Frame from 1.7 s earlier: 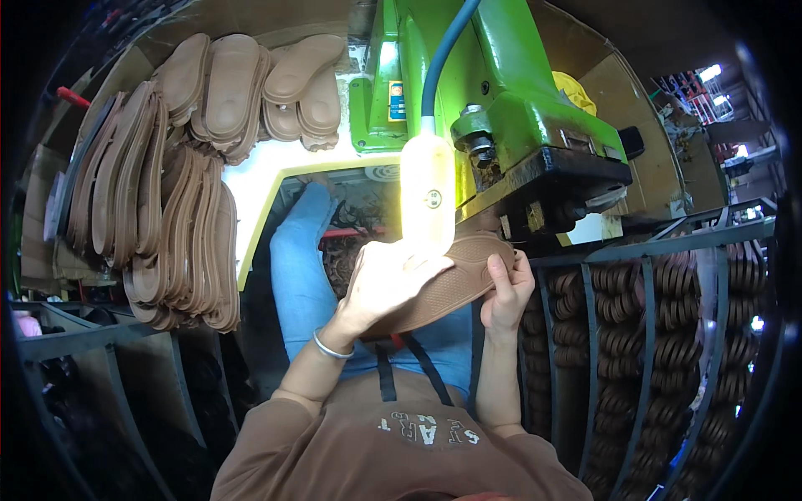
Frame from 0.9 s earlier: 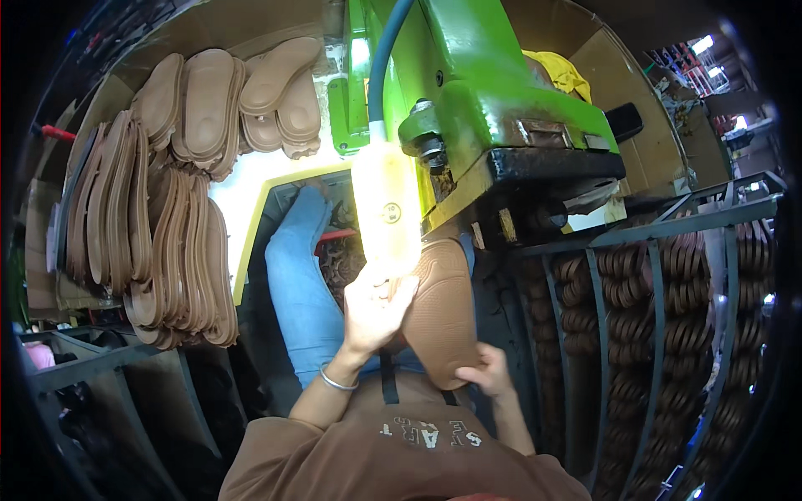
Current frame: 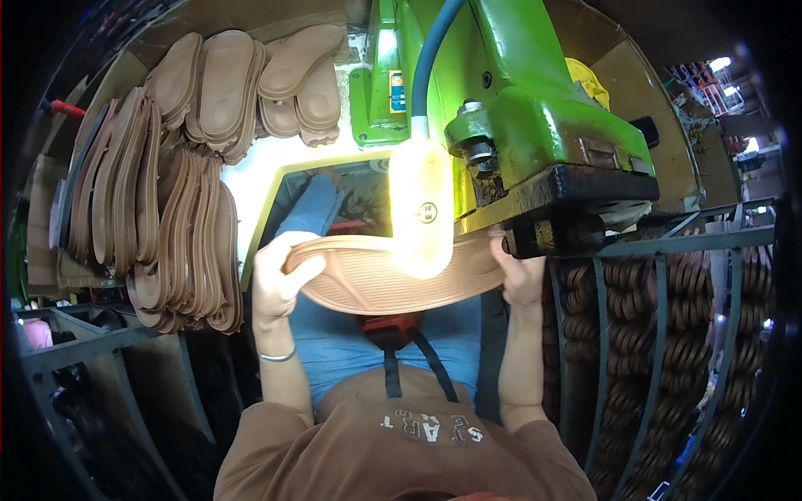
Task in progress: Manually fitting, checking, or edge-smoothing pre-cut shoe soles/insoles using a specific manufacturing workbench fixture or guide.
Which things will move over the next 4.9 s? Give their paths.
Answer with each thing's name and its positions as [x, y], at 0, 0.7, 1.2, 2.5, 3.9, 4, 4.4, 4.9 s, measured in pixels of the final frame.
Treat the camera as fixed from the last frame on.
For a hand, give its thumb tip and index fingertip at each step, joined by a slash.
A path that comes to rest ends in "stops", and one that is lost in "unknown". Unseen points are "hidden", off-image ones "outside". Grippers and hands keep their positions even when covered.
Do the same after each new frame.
brown shoe sole: [396, 276] [404, 287] [425, 301] [402, 286] [601, 221] [601, 221] [601, 221] hidden
brown shoe sole: [299, 60] [299, 60] [299, 60] [299, 60] [378, 292] [396, 314] [452, 309] [468, 309]
left hand: [322, 261]/[318, 241] [381, 274]/[354, 258] [434, 281]/[427, 257] [326, 315]/[316, 304] [314, 295]/[309, 287] [351, 304]/[347, 299] [470, 286]/[469, 260] [449, 282]/[449, 261]
right hand: [493, 243]/[495, 227] [479, 255]/[475, 244] [455, 258]/[461, 248] [451, 251]/[469, 219] [474, 266]/[450, 261] [458, 288]/[437, 281] [443, 343]/[449, 319] [481, 354]/[488, 327]

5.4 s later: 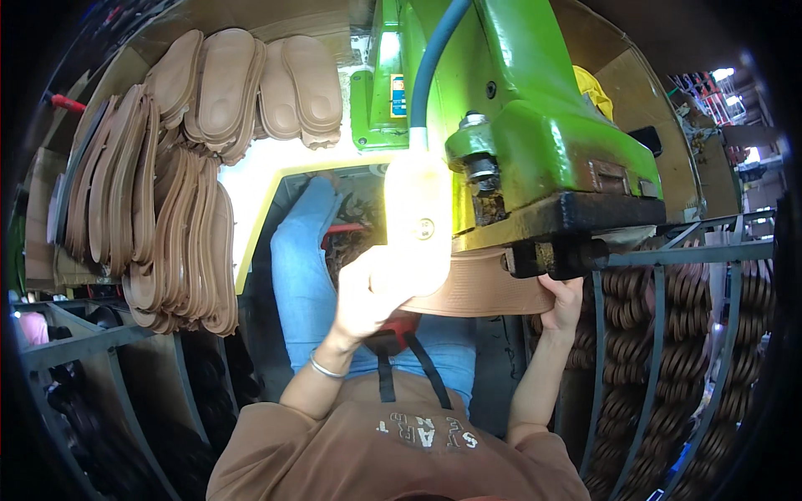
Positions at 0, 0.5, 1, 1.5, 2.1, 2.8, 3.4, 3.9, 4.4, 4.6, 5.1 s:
brown shoe sole: [470, 284] [380, 298] [457, 280] [399, 307] [420, 321] [414, 317] [456, 319] [497, 296] [501, 297] [480, 287] [397, 287]
left hand: [417, 284]/[411, 260] [309, 313]/[309, 289] [408, 277]/[406, 251] [336, 347]/[334, 330] [412, 279]/[411, 268] [393, 303]/[389, 290] [433, 280]/[432, 271] [451, 281]/[448, 261] [439, 275]/[436, 268] [418, 274]/[413, 259] [337, 275]/[331, 254]
right hand: [545, 270]/[554, 247] [455, 277]/[470, 236] [545, 263]/[556, 245] [453, 263]/[466, 232] [454, 273]/[460, 261] [453, 268]/[461, 251] [468, 380]/[468, 358] [554, 319]/[557, 300] [569, 302]/[568, 291] [571, 255]/[569, 240] [491, 284]/[493, 265]

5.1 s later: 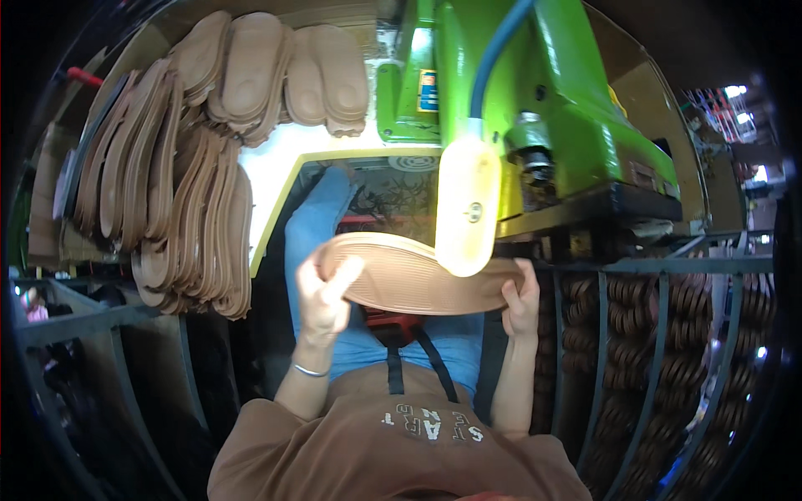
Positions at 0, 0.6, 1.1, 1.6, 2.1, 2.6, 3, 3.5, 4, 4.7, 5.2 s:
brown shoe sole: [417, 277] [479, 318] [498, 285] [397, 287] [452, 312] [582, 291] [632, 216] [620, 225] stops
brown shoe sole: [342, 78] [342, 78] [342, 78] [342, 78] [342, 78] [342, 78] [337, 116] [330, 186] [404, 335] [464, 306] [515, 287]
left hand: [357, 262]/[352, 241] [470, 265]/[466, 258] [423, 258]/[421, 242] [305, 280]/[300, 273] [452, 294]/[447, 265] [374, 139]/[358, 126] [365, 145]/[353, 131] [276, 252]/[261, 239] [358, 295]/[352, 283] [484, 265]/[475, 253] [469, 273]/[465, 263]
right hand: [504, 280]/[507, 262] [498, 365]/[490, 352] [569, 266]/[568, 248] [473, 265]/[472, 242] [472, 267]/[480, 259] [634, 296]/[641, 284] [607, 241]/[619, 241] [522, 255]/[542, 239] [468, 299]/[446, 270] [423, 362]/[428, 331] [573, 295]/[581, 283]

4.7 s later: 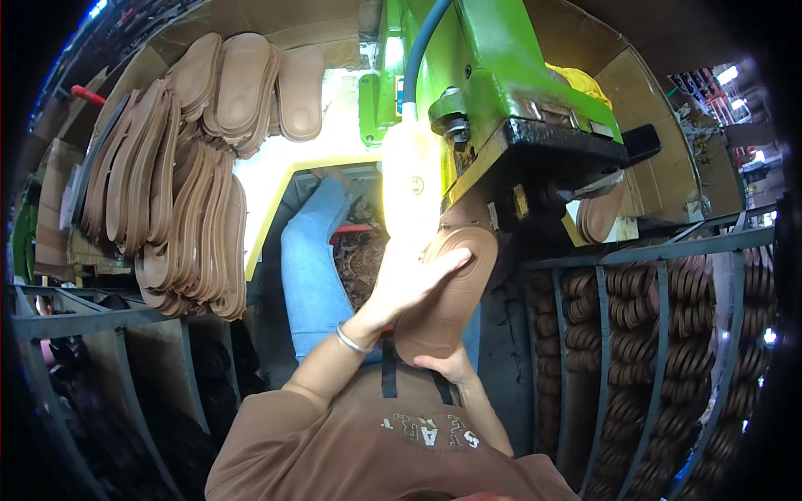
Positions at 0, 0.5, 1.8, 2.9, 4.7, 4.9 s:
brown shoe sole: [447, 296] [498, 273] [405, 256] [454, 305] [479, 275] [483, 279]
left hand: [464, 253]/[456, 243] [451, 263]/[448, 254] [354, 260]/[352, 240] [443, 271]/[442, 257] [467, 254]/[463, 242] [454, 261]/[447, 254]
right hand: [417, 359]/[422, 329] [565, 284]/[574, 272] [526, 232]/[529, 212] [448, 370]/[449, 349] [499, 321]/[495, 305] [531, 318]/[527, 307]

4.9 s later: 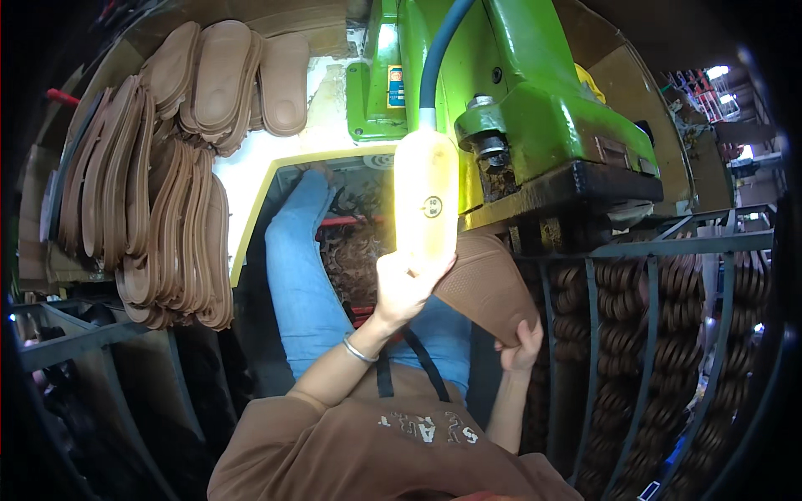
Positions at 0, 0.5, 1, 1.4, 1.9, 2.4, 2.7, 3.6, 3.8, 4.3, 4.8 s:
brown shoe sole: [482, 286] [491, 276] [411, 274] [380, 290] [507, 276] [561, 163] [580, 162] hidden hidden hidden hidden
brown shoe sole: [284, 84] [284, 84] [284, 84] [284, 84] [284, 84] [284, 84] [284, 84] [440, 312] [439, 304] [480, 275] [391, 291]
left hand: [451, 265]/[442, 257] [446, 259]/[440, 263] [341, 268]/[334, 248] [321, 313]/[308, 308] [352, 263]/[352, 251] [275, 125]/[261, 108] [261, 135]/[243, 120] [459, 287]/[454, 271] [460, 257]/[453, 249] [432, 270]/[429, 256] [311, 293]/[316, 275]
right hand: [525, 318]/[520, 306] [552, 292]/[550, 283] [502, 244]/[502, 224] [429, 256]/[436, 221] [591, 260]/[592, 252] [564, 195]/[554, 188] [572, 188]/[566, 182] [426, 352]/[428, 331] [414, 362]/[420, 330] [553, 278]/[557, 266] [489, 263]/[496, 234]

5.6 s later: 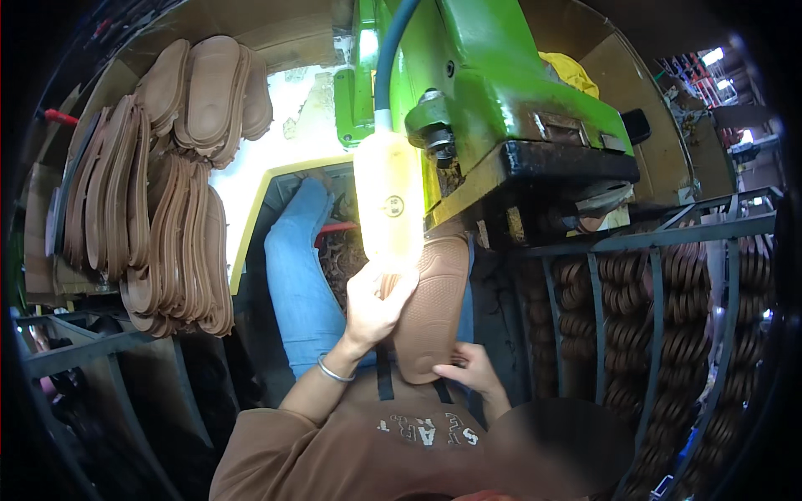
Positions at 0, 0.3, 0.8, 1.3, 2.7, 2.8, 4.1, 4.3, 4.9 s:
brown shoe sole: [431, 307] [478, 291] [420, 268] [355, 294] [417, 302] [418, 302] [625, 207] [621, 207] [600, 187]
brown shoe sole: [257, 99] [257, 99] [257, 99] [257, 99] [257, 99] [257, 99] [257, 99] [272, 71] [289, 258]
left hand: [415, 277]/[413, 262] [433, 281]/[425, 249] [362, 267]/[360, 244] [298, 317]/[285, 310] [416, 326]/[396, 322] [419, 317]/[402, 308] [267, 122]/[234, 119] [296, 97]/[268, 94] [268, 298]/[235, 249]
right hand: [436, 371]/[436, 355] [544, 319]/[548, 311] [522, 227]/[519, 214] [411, 254]/[415, 229] [424, 244]/[433, 236] [424, 252]/[449, 228] [607, 256]/[612, 244] [603, 230]/[613, 229] [486, 270]/[498, 246]

